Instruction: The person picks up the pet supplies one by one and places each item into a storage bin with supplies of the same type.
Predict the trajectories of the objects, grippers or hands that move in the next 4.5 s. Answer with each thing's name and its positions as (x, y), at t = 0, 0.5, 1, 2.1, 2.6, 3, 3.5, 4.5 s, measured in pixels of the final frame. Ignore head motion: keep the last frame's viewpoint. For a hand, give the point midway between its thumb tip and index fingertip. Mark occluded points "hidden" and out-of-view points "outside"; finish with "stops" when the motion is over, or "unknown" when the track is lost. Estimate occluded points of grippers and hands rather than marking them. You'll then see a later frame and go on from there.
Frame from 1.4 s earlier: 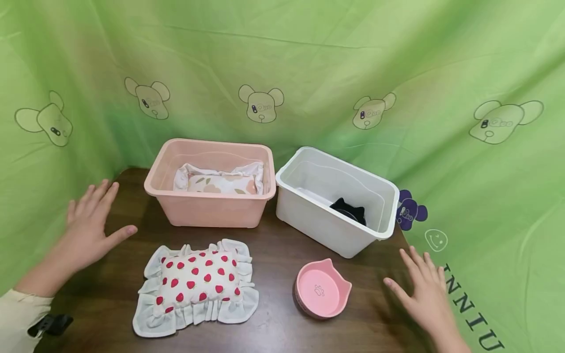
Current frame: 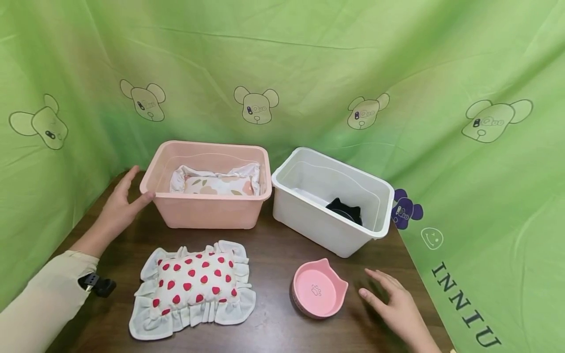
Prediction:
pink cat-shaped pet bowl: (318, 289) (318, 289) (318, 289) (318, 286) (320, 286) (322, 284) (323, 277) (340, 239)
right hand: (378, 280) (365, 285) (358, 287) (356, 280) (357, 273) (358, 270) (361, 259) (376, 217)

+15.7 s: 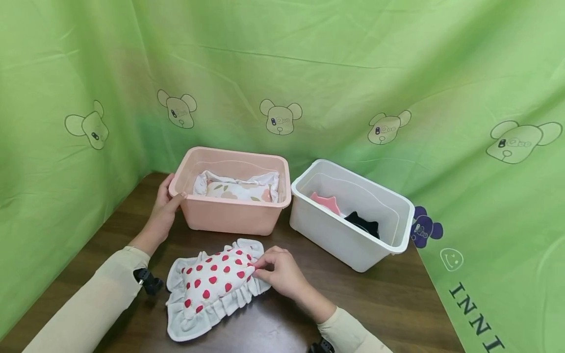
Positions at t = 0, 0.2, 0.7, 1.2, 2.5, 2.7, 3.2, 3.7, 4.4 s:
ruffled strawberry-print pillow: (218, 278) (220, 275) (229, 265) (234, 256) (236, 196) (236, 188) (239, 166) (239, 158) (233, 165)
right hand: (268, 271) (271, 267) (282, 259) (289, 251) (297, 193) (296, 184) (293, 161) (285, 151) (269, 149)

